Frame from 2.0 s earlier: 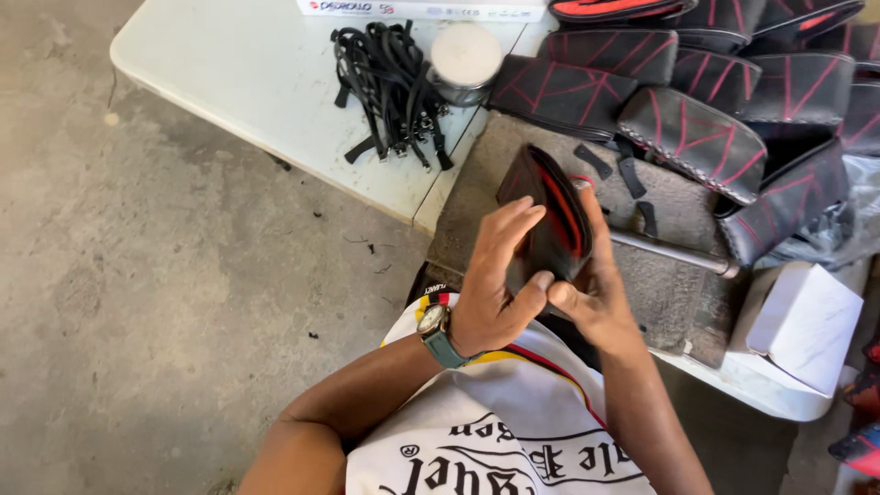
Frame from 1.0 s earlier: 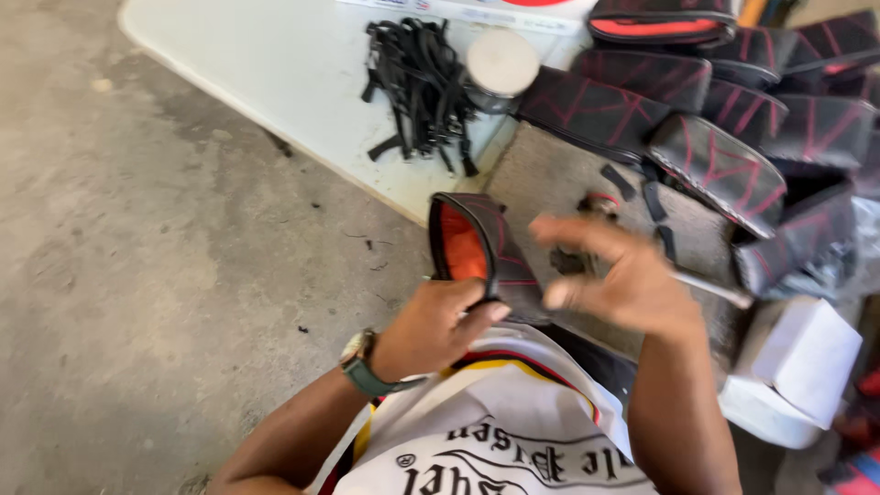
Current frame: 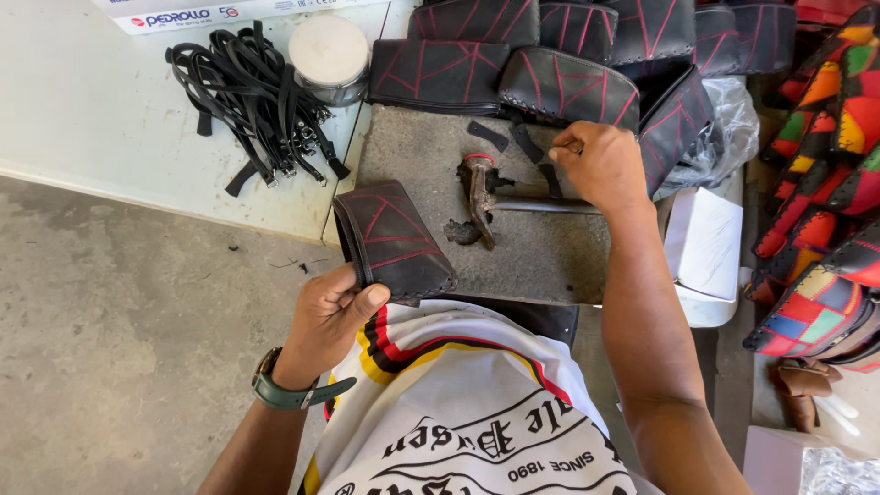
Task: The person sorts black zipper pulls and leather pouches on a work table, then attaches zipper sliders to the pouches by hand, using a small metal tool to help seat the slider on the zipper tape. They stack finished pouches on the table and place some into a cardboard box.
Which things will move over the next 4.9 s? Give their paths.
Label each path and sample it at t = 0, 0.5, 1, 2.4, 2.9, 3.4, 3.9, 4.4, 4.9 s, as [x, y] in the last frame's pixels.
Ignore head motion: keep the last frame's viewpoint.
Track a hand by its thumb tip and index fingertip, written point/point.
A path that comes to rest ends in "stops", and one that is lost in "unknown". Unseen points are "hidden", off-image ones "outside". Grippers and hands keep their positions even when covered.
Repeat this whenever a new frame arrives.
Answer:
black leather pouch with red stitching: [392, 243] [385, 238] [415, 183] [438, 159] [442, 169] stops
clear plastic tool jar: [333, 70] [333, 70] [333, 70] [333, 70] [324, 63] [342, 27] [355, 46] [347, 54] [351, 52]
round white jar lid: [329, 48] [329, 48] [329, 48] [329, 48] [324, 37] outside [443, 11] [466, 25] [466, 25]
small black leather tab: [488, 135] [488, 135] [494, 121] hidden [439, 246] stops
left hand: [382, 291]/[390, 281] [368, 278]/[382, 264] [386, 202]/[391, 219] [432, 236]/[424, 210] [368, 151]/[311, 93] [368, 64]/outside [384, 97]/[312, 8] [387, 94]/[322, 7] [389, 94]/[324, 7]
right hand: [556, 152]/[564, 141] [551, 144]/[553, 136] [505, 137]/[510, 120] [436, 82]/[439, 57] [345, 93]/outside [412, 46]/outside [410, 25]/outside [350, 63]/[341, 30] [354, 68]/[351, 43]

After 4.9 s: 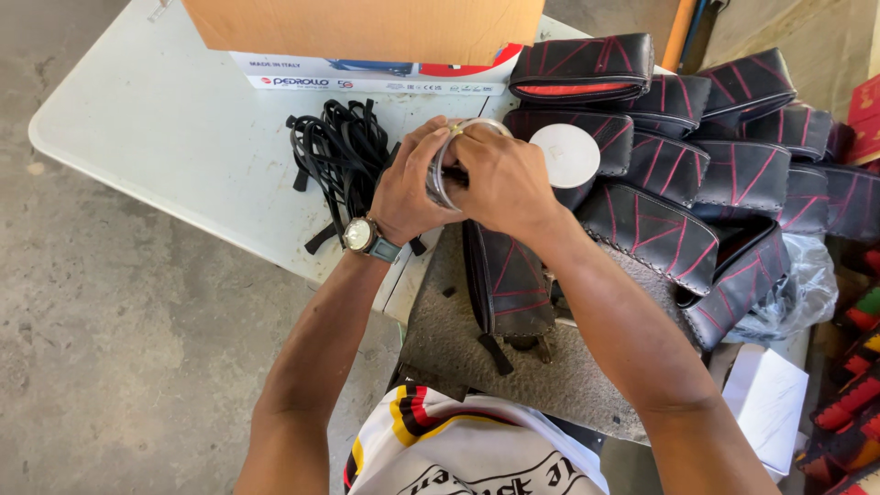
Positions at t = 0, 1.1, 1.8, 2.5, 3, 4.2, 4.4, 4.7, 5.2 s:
clear plastic tool jar: [454, 165] [472, 166] [472, 172] [455, 185] [462, 189] [451, 157] [443, 131] [436, 139] [447, 176]
slim metal punch tool: hidden hidden hidden hidden hidden [509, 162] [558, 193] [590, 262] [643, 373]
left hand: [477, 199]/[442, 128] [484, 210]/[444, 121] [484, 218]/[444, 125] [476, 217]/[445, 135] [476, 225]/[450, 145] [467, 196]/[418, 120] [465, 166]/[407, 96] [442, 168]/[393, 98] [473, 327]/[463, 298]
right hand: [454, 180]/[457, 159] [498, 126]/[499, 118] [495, 126]/[508, 128] [460, 207]/[454, 177] [454, 205]/[451, 191] [546, 116]/[536, 113] [570, 134]/[554, 129] outside [613, 358]/[594, 342]

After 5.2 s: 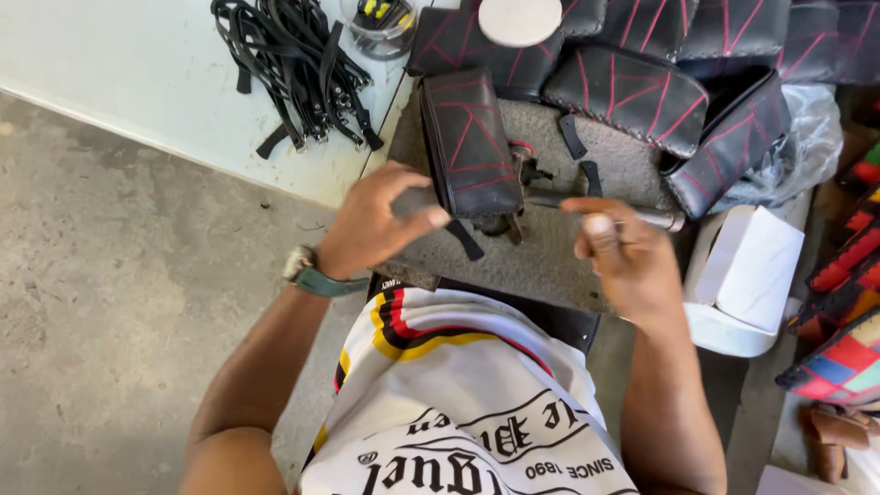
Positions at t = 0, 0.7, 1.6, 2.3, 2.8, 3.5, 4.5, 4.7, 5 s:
black leather pouch with red stitching: [469, 144] [475, 126] [519, 153] [512, 147] [515, 154] [494, 144] [780, 203] outside [786, 222]
small black leather tab: [465, 241] [482, 225] [511, 175] [516, 180] [520, 184] [624, 191] [806, 266] [842, 281] [754, 296]
slim metal punch tool: [615, 231] hidden [573, 199] [565, 117] [550, 116] [701, 177] hidden hidden hidden
left hand: [435, 207]/[423, 179] [452, 136]/[437, 156] [481, 144]/[463, 170] [473, 110]/[472, 140] [507, 157]/[484, 162] [481, 153]/[463, 168] [662, 182]/[665, 156] [633, 155]/[675, 101] [630, 126]/[669, 96]
right hand: [582, 218]/[564, 209] [492, 230]/[495, 221] [522, 194]/[549, 178] [542, 147]/[536, 88] [539, 144]/[526, 97] [650, 188]/[647, 166] [802, 277]/[848, 270] outside [784, 293]/[831, 270]

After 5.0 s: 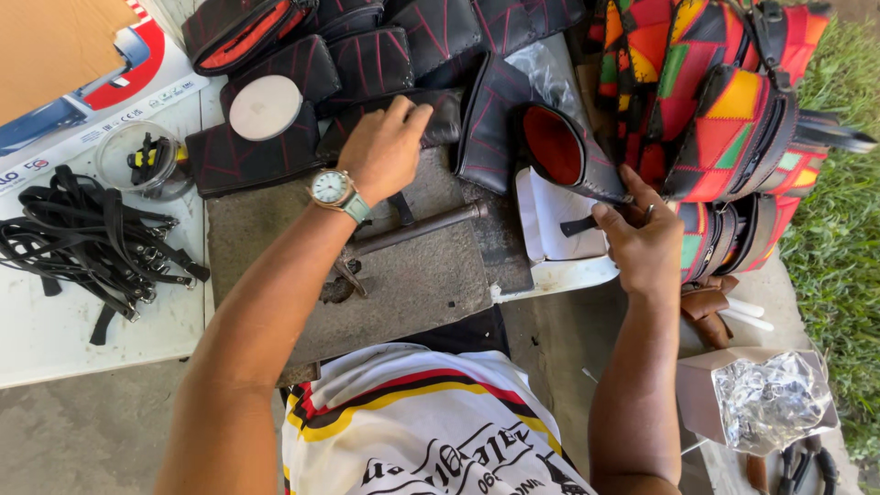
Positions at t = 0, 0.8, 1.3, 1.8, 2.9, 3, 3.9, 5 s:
black leather pouch with red stitching: [395, 127] [366, 139] [341, 156] [326, 144] [348, 194] [348, 190] [250, 231] [260, 249]
small black leather tab: [583, 224] [517, 263] [433, 276] [415, 231] [411, 277] [409, 276] [338, 246] [273, 255]
slim metal punch tool: hidden hidden hidden [469, 229] [448, 240] [445, 240] [381, 213] [280, 192]
left hand: [416, 141]/[427, 105] [321, 146]/[317, 108] [294, 171]/[284, 142] [284, 174]/[258, 166] [384, 191]/[364, 150] [378, 196]/[357, 155] [258, 253]/[264, 265] [251, 242]/[251, 263]
right hand: [600, 210]/[623, 173] [528, 243]/[538, 192] [437, 265]/[449, 202] [424, 218]/[429, 206] [413, 260]/[418, 237] [412, 259]/[418, 245] [349, 236]/[343, 225] [273, 238]/[263, 206]

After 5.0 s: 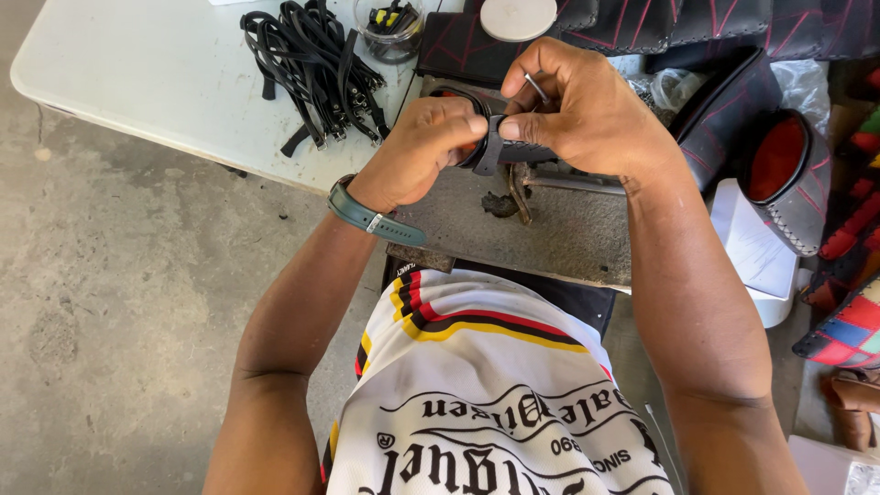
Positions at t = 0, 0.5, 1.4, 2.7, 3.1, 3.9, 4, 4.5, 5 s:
black leather pouch with red stitching: [495, 131] [500, 128] [500, 113] [514, 120] [500, 120] [500, 109] [501, 115] [498, 134] [500, 135]
small black leather tab: [491, 144] [496, 129] [473, 108] [497, 118] [487, 124] [481, 109] [482, 112] [484, 134] [488, 138]
slim metal punch tool: [538, 88] [543, 86] hidden [552, 157] [606, 193] [579, 173] [553, 168] [526, 154] [529, 156]
left hand: [480, 123]/[465, 143] [496, 142]/[492, 140] [482, 111]/[480, 108] [497, 128]/[491, 130] [492, 131]/[484, 135] [484, 117]/[479, 121] [486, 122]/[480, 125] [467, 132]/[461, 144] [450, 116]/[459, 140]
right hand: [503, 128]/[513, 95] [514, 113]/[521, 86] outside [507, 158]/[505, 166] [596, 199]/[585, 166] [558, 183]/[551, 165] [529, 176]/[524, 171] [491, 167]/[495, 179] [495, 168]/[503, 181]

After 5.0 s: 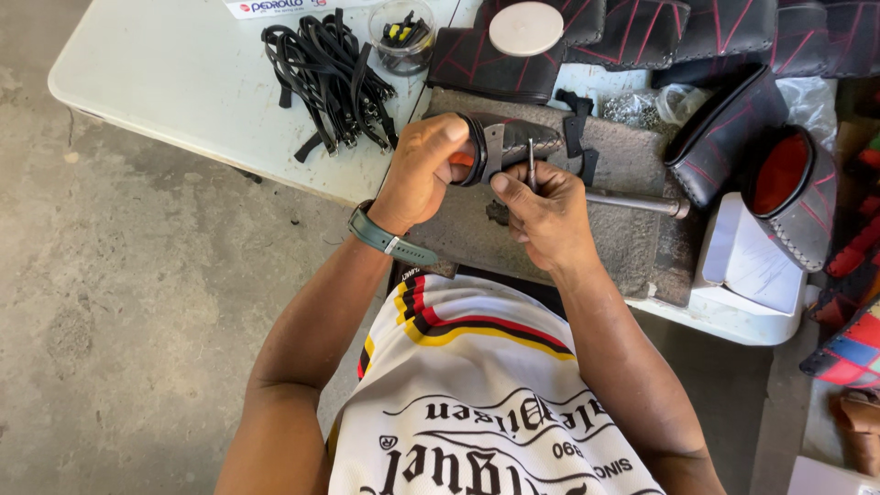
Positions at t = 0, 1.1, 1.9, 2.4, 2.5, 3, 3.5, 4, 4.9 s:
black leather pouch with red stitching: [503, 146] [492, 131] [506, 128] [501, 134] [493, 135] [482, 128] [481, 132] [481, 111] [478, 130]
small black leather tab: [492, 148] [478, 126] [488, 129] [487, 132] [482, 136] [474, 137] [474, 141] [468, 117] [465, 129]
slim metal punch tool: [532, 166] [550, 189] [530, 163] [533, 162] [526, 175] [516, 189] [532, 174] [524, 225] [470, 218]
left hand: [455, 127]/[464, 149] [479, 131]/[470, 137] [489, 133]/[478, 139] [489, 133]/[470, 145] [483, 127]/[461, 146] [476, 134]/[465, 138] [475, 142]/[466, 147] [467, 101]/[458, 109] [467, 127]/[453, 133]
right hand: [499, 177]/[507, 190] [555, 198]/[542, 177] [498, 177]/[499, 177] [520, 177]/[510, 174] [526, 193]/[515, 178] [524, 198]/[517, 180] [522, 181]/[517, 164] [509, 233]/[508, 209] [483, 232]/[471, 159]

